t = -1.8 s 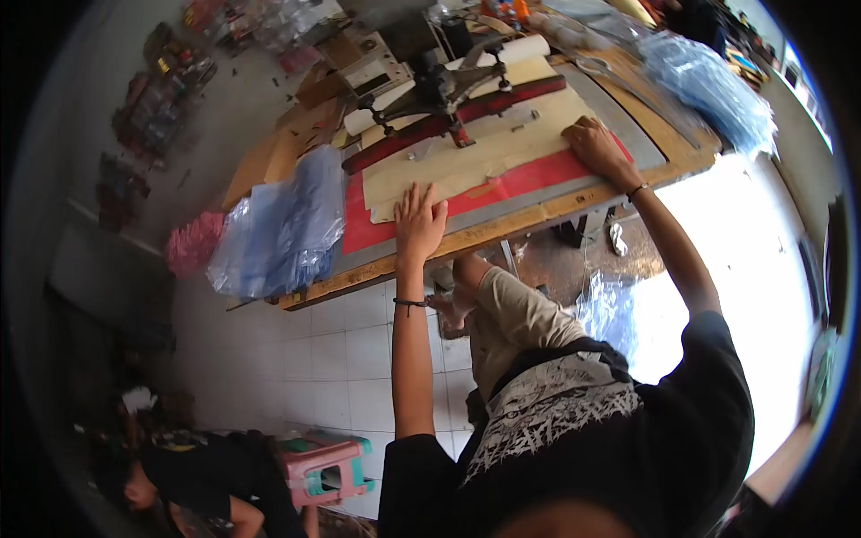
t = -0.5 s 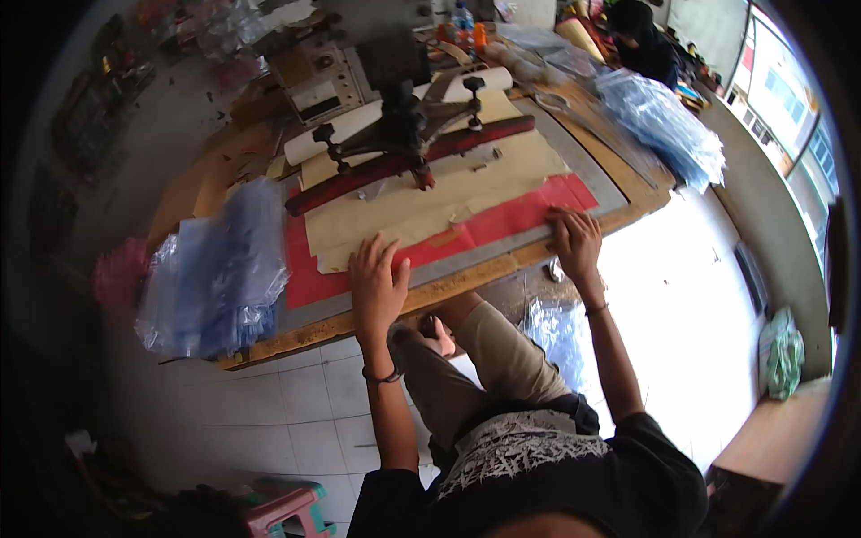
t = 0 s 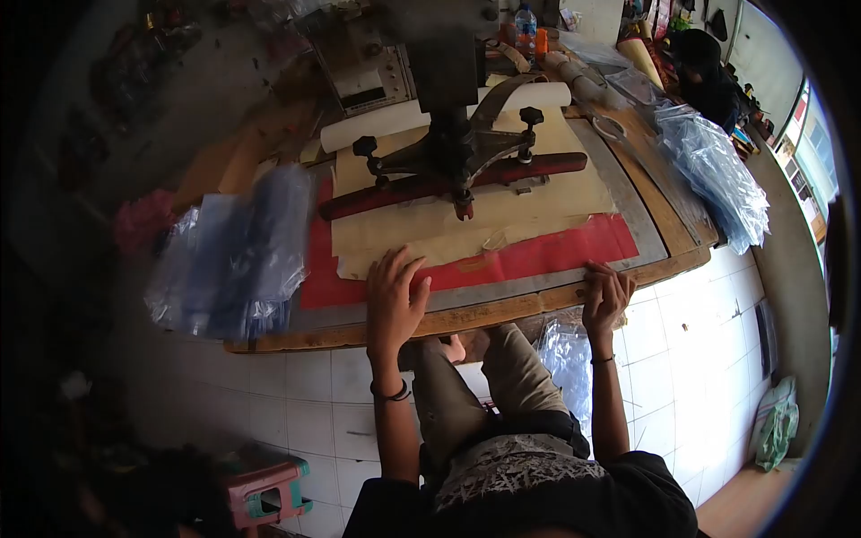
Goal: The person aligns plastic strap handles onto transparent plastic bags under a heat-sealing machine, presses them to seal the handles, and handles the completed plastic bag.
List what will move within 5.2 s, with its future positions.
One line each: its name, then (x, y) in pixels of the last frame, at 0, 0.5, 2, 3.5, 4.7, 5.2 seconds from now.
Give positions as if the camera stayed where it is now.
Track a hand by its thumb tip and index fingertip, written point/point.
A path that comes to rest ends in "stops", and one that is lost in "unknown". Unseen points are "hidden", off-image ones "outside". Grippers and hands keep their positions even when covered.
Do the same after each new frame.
left hand: (426, 280)/(420, 258) (429, 278)/(422, 259) (433, 283)/(433, 275) (425, 276)/(426, 263) (415, 235)/(401, 216) (414, 232)/(407, 226)
right hand: (595, 279)/(591, 276) (595, 279)/(592, 277) (597, 275)/(591, 277) (566, 228)/(565, 217) (669, 179)/(669, 173) (669, 179)/(673, 178)

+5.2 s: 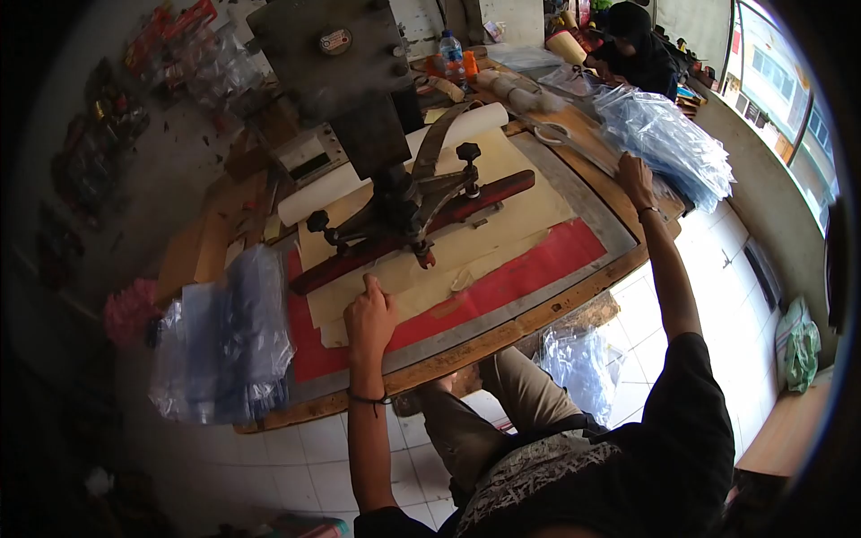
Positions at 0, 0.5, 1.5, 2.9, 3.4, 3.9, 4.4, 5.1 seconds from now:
right hand: (621, 167)/(625, 163) (634, 166)/(651, 169) (631, 180)/(657, 181) (643, 193)/(644, 186) (687, 217)/(684, 191) (680, 210)/(678, 197) (688, 210)/(683, 201) (701, 212)/(698, 208)

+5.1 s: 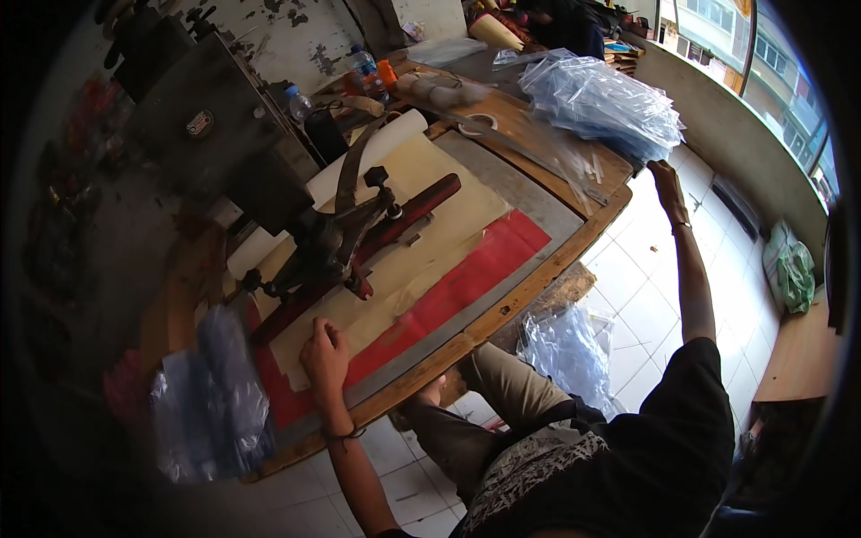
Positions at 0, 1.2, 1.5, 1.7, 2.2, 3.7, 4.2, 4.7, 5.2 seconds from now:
clear plastic strap handle: hidden (517, 188) (396, 389) (388, 326) (393, 337) (391, 305) (387, 311) (394, 316) (422, 345)
left hand: (334, 330)/(329, 326) (339, 320)/(333, 319) (408, 349)/(412, 320) (376, 343)/(391, 342) (364, 354)/(372, 364) (381, 320)/(346, 292) (356, 327)/(351, 322) (362, 332)/(361, 326) (395, 371)/(384, 374)
right hand: (652, 169)/(648, 165) (550, 143)/(540, 135) (427, 315)/(421, 315) (417, 296)/(412, 299) (418, 301)/(408, 308) (429, 260)/(408, 243) (422, 280)/(420, 278) (426, 285)/(425, 284) (443, 311)/(440, 303)

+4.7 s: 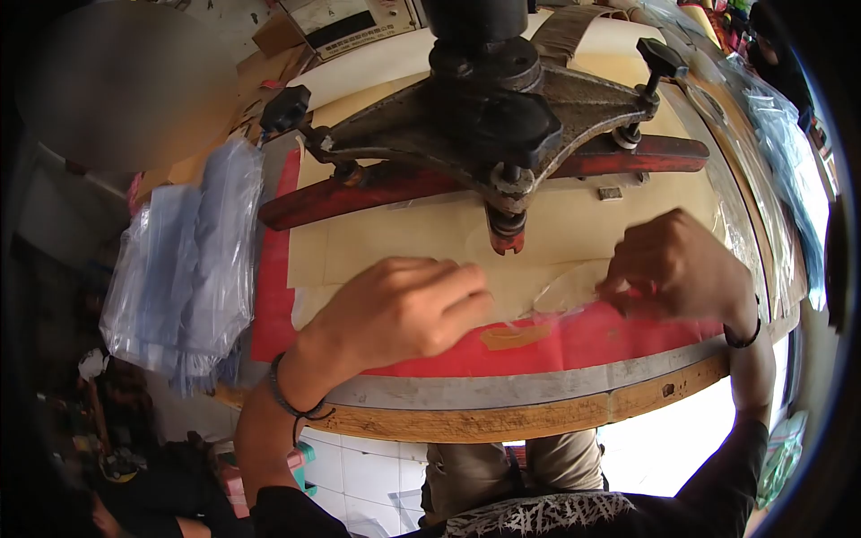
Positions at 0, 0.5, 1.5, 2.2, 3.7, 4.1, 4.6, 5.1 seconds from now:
clear plastic strap handle: (538, 317) (555, 397) (554, 375) (529, 250) (531, 263) (527, 260) (525, 252) (524, 244)
left hand: (463, 310)/(469, 303) (484, 412)/(462, 405) (465, 424)/(480, 419) (429, 257)/(453, 237) (446, 246)/(460, 231) (442, 238)/(454, 226) stops
right hand: (614, 293)/(616, 292) (614, 354)/(618, 340) (639, 342)/(634, 337) (605, 228)/(604, 219) (601, 238)/(593, 226) (604, 243)/(587, 230) (602, 235)/(594, 225) (604, 229)/(594, 213)

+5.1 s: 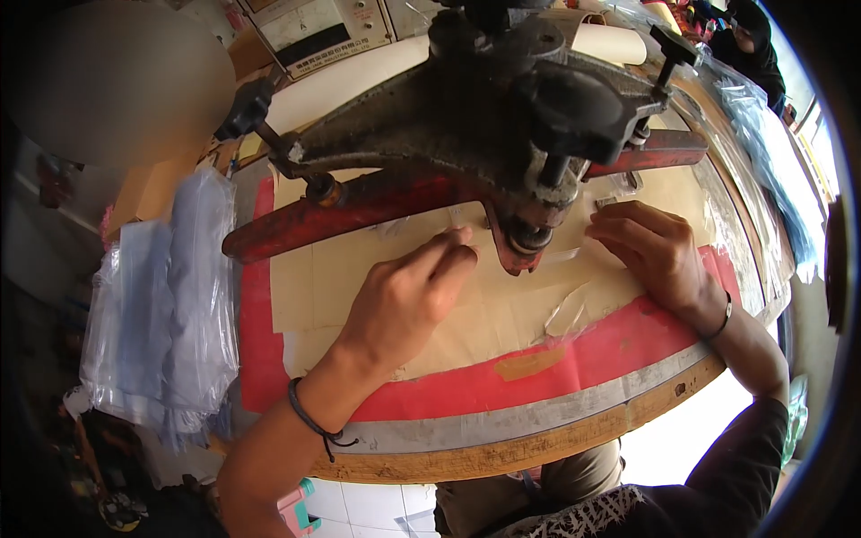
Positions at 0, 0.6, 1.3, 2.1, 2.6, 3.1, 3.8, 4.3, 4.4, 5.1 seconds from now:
clear plastic strap handle: (530, 266) (537, 260) (536, 255) (539, 251) (539, 252) (540, 255) (542, 251) (542, 257) (546, 260) (549, 275)
left hand: (444, 269)/(461, 251) (449, 267)/(465, 254) (445, 270)/(467, 247) (448, 267)/(468, 248) (452, 268)/(472, 248) (448, 272)/(469, 248) (450, 272)/(472, 249) (447, 271)/(469, 247) (444, 278)/(463, 256) (465, 360)/(479, 347)
right hand: (607, 241)/(598, 228) (606, 234)/(605, 222) (609, 232)/(605, 222) (607, 235)/(608, 223) (609, 233)/(607, 222) (608, 231)/(605, 220) (611, 232)/(607, 222) (621, 233)/(619, 228) (644, 222)/(643, 219) (659, 171)/(661, 138)

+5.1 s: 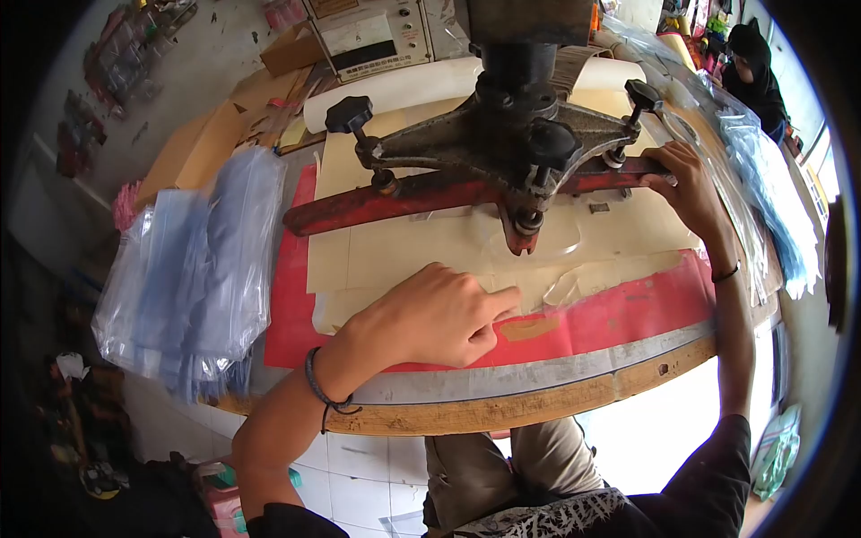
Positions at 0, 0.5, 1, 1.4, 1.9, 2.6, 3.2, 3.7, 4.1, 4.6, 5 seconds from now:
left hand: (476, 319)/(489, 308) (484, 279)/(463, 260) (541, 376)/(506, 367) (514, 488)/(501, 480) (488, 427)/(444, 399) (486, 426)/(445, 402) unknown
right hand: (644, 182)/(648, 155) (616, 250)/(611, 239) (624, 266)/(659, 271) (648, 379)/(664, 344) (664, 367)/(660, 333) (659, 370)/(662, 336) (661, 372)/(663, 337) (665, 372)/(663, 341) stops

